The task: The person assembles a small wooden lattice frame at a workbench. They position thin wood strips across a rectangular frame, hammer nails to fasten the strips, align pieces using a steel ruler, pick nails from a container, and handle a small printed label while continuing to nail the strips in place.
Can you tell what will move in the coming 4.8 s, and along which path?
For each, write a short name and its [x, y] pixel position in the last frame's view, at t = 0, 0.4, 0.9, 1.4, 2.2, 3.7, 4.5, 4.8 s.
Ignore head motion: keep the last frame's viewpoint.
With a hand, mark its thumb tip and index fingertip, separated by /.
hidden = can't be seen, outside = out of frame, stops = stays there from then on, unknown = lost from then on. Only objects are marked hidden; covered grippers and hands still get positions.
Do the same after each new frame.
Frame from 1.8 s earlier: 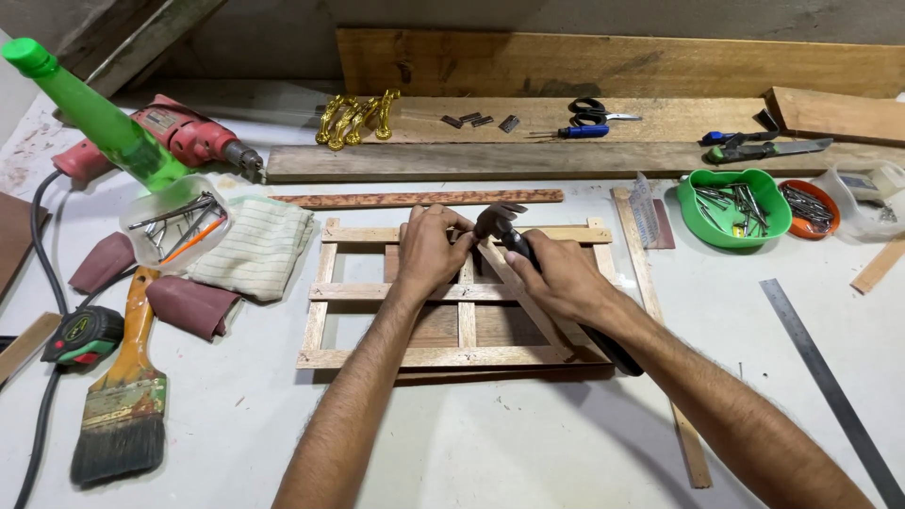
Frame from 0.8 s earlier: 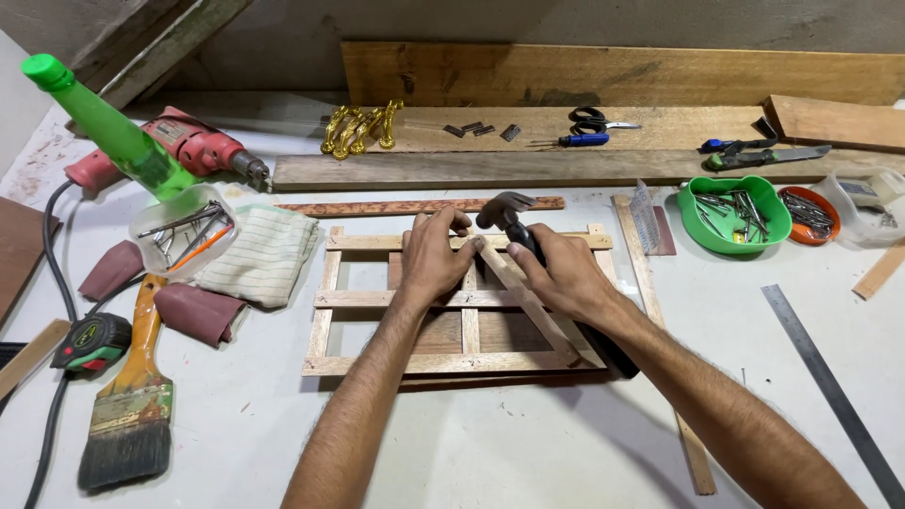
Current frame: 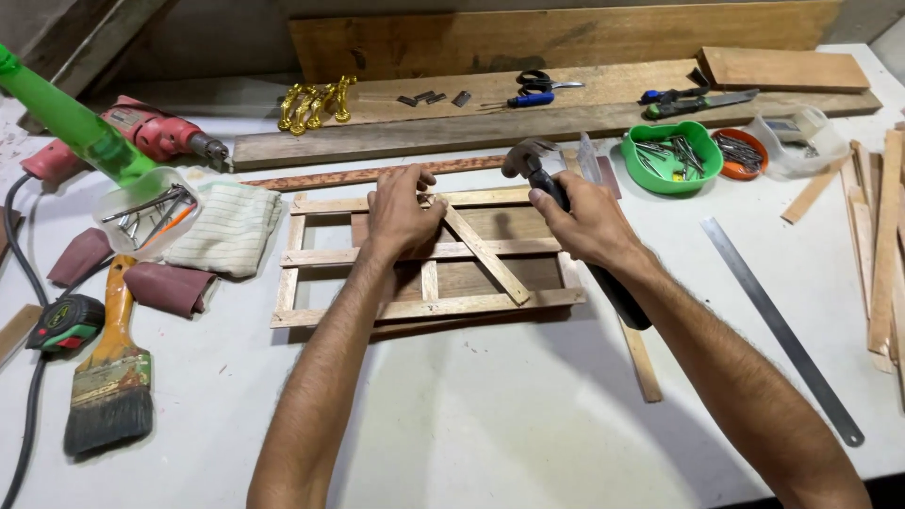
claw hammer with black handle: [580, 233] [673, 269] [810, 336] [819, 355] [830, 343] stops
wooden lattice frame: [428, 253] [428, 253] [428, 253] [428, 253] [429, 251] [436, 236] stops
left hand: [444, 205]/[431, 186] [579, 215]/[573, 186] [758, 289]/[778, 253] [738, 274]/[751, 241] [388, 245]/[353, 218] [528, 287]/[522, 253] [521, 289]/[513, 263] [521, 291]/[515, 262]
right hand: [534, 194]/[548, 211] [658, 234]/[668, 224] [807, 308]/[819, 295] [772, 277]/[784, 268] [552, 252]/[586, 203] [542, 284]/[536, 260] [536, 287]/[537, 282] [537, 288]/[539, 283]

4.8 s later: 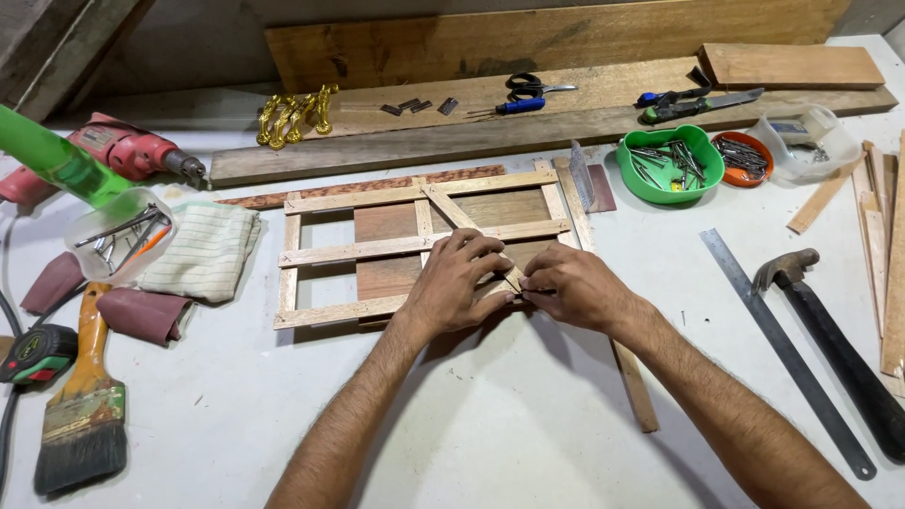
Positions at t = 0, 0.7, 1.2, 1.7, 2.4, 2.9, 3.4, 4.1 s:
bunch of thin wood strips: [885, 254] [885, 254] [885, 254] [885, 254] outside outside outside outside
left hand: [510, 299]/[504, 268] [477, 277]/[475, 258] [607, 266]/[622, 254] [808, 288]/[822, 277] [870, 331]/outside [883, 338]/outside [884, 343]/outside [857, 320]/[897, 288]
right hand: [527, 295]/[530, 288] [532, 296]/[529, 283] [669, 331]/[668, 309] [892, 329]/[900, 322] outside outside outside outside

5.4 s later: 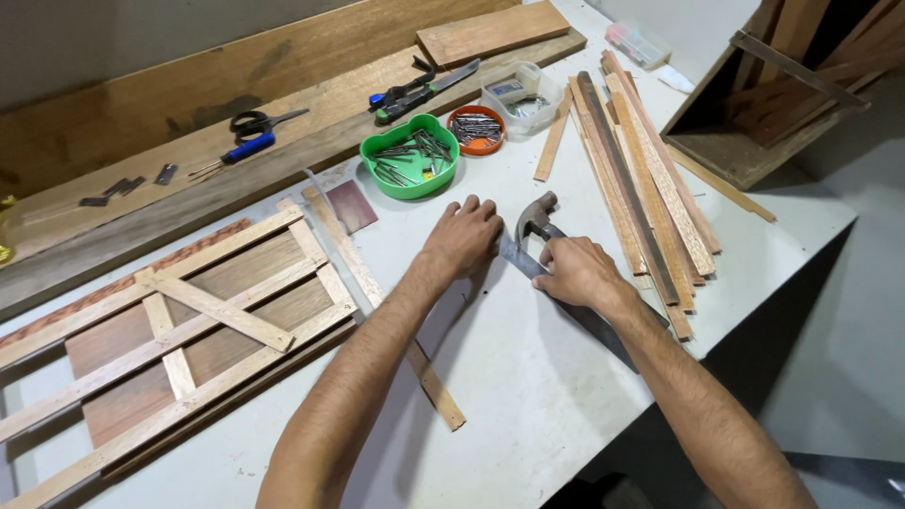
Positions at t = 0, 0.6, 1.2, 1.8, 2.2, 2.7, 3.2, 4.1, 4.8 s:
steel ruler: [568, 303] [521, 275] [364, 255] [317, 291] [332, 292] [344, 294] [335, 288] [502, 255] [520, 293]
left hand: [491, 251]/[493, 231] [480, 264]/[477, 245] [291, 275]/[277, 255] [167, 410]/[147, 383] [206, 394]/[185, 368] [215, 391]/[199, 371] [199, 389]/[183, 365] [487, 242]/[461, 179] [485, 259]/[472, 219]
right hand: [537, 287]/[548, 270] [542, 294]/[544, 287] [373, 258]/[376, 242] [292, 308]/[295, 293] [302, 311]/[307, 292] [308, 314]/[321, 300] [295, 312]/[312, 285] [504, 255]/[505, 238] [504, 270]/[508, 252]

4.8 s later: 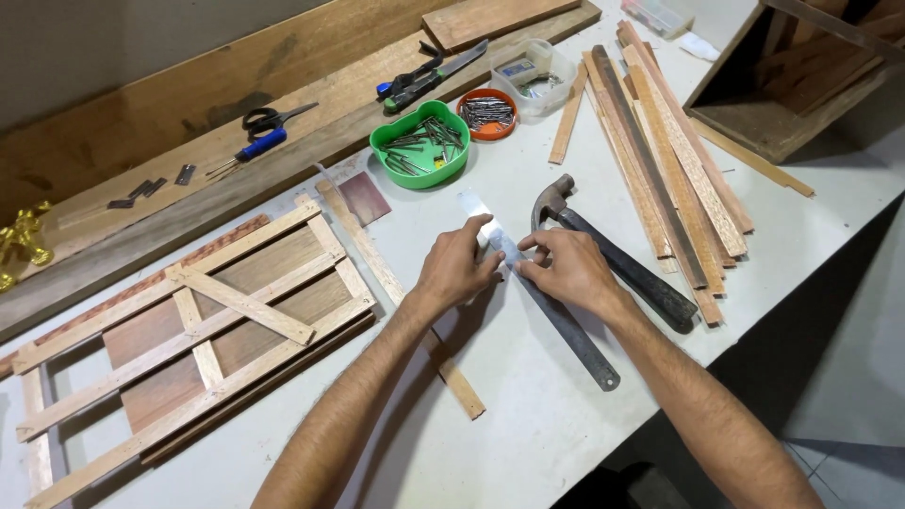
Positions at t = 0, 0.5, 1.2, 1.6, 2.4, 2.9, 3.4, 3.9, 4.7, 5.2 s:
steel ruler: [537, 290] [512, 306] stops
reddish mottled wood strip: [141, 287] [141, 287] [141, 287] [141, 287] [120, 290] [15, 262] [231, 210] [497, 220] [494, 253] [484, 270]
left hand: [500, 256]/[486, 217] [351, 288]/[337, 248] [16, 497]/outside outside outside outside [6, 334]/outside [306, 298]/[289, 282] [292, 360]/[290, 334] [295, 357]/[293, 336]
right hand: [520, 267]/[523, 249] [361, 284]/[360, 257] [66, 460]/[60, 432] [24, 394]/[33, 371] [63, 315]/[68, 296] [17, 285]/outside [122, 297]/[42, 285] [343, 291]/[330, 271] [413, 324]/[402, 308] [409, 328]/[399, 311]

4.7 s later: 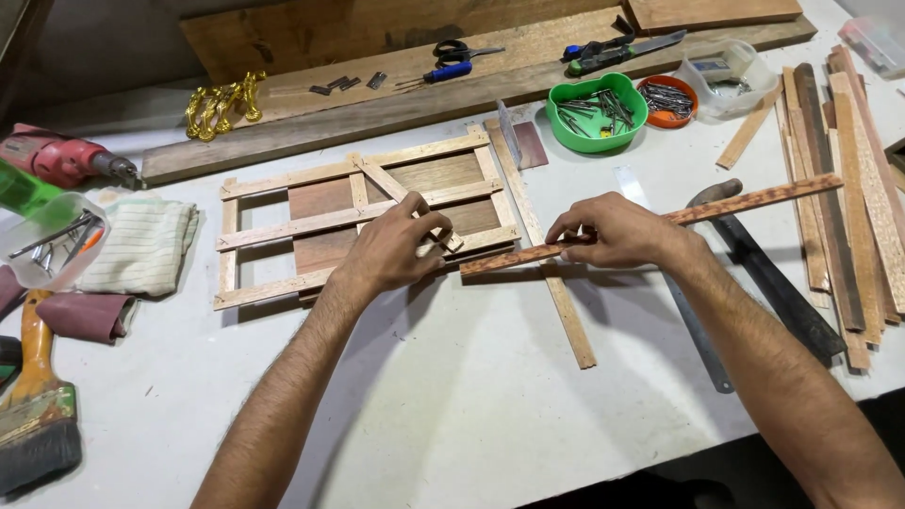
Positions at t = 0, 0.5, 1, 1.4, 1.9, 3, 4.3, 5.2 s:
reddish mottled wood strip: [655, 223] [640, 235] [630, 261] [613, 300] [610, 300] [618, 312] stops
left hand: [439, 255]/[444, 233] [442, 254]/[444, 236] [443, 255]/[444, 234] [441, 254]/[442, 233] [441, 257]/[437, 238] [447, 253]/[434, 246] [647, 128]/[645, 114] [628, 121]/[634, 113]
right hand: [564, 258]/[553, 243] [560, 260]/[550, 244] [553, 268]/[544, 251] [534, 285]/[526, 256] [477, 257]/[479, 229] [466, 251]/[459, 236] [692, 135]/[693, 130] [645, 126]/[663, 124]

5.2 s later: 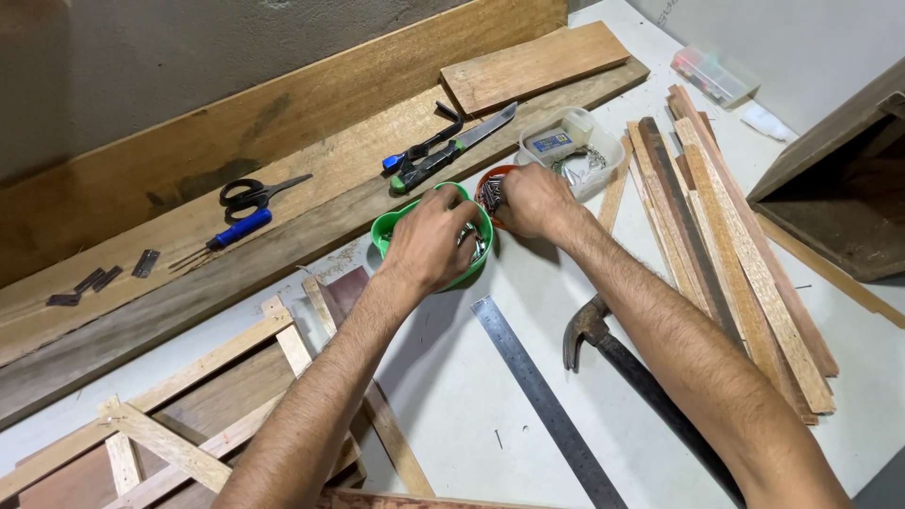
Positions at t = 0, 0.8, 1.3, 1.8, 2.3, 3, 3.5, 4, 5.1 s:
claw hammer with black handle: [653, 402] [653, 402] [653, 402] [677, 407] [626, 428] [351, 490] [359, 476] [357, 482] [353, 485]
small steel nail: hidden [523, 249] [582, 317] [586, 340] [374, 366] [271, 503] [279, 493] [287, 474] hidden
left hand: [468, 237]/[473, 226] [512, 268]/[512, 252] [586, 337]/[571, 330] [593, 347]/[581, 332] [375, 377]/[373, 361] outside/[266, 506] [283, 503]/[274, 499] [287, 488]/[281, 480] [283, 486]/[279, 475]
right hand: [501, 213]/[520, 204] [529, 246]/[532, 257] [591, 313]/[584, 321] [619, 396]/[643, 360] [546, 355]/[574, 356] [290, 485]/[314, 443] [309, 473]/[325, 430] [304, 477]/[319, 437] [300, 483]/[312, 445]

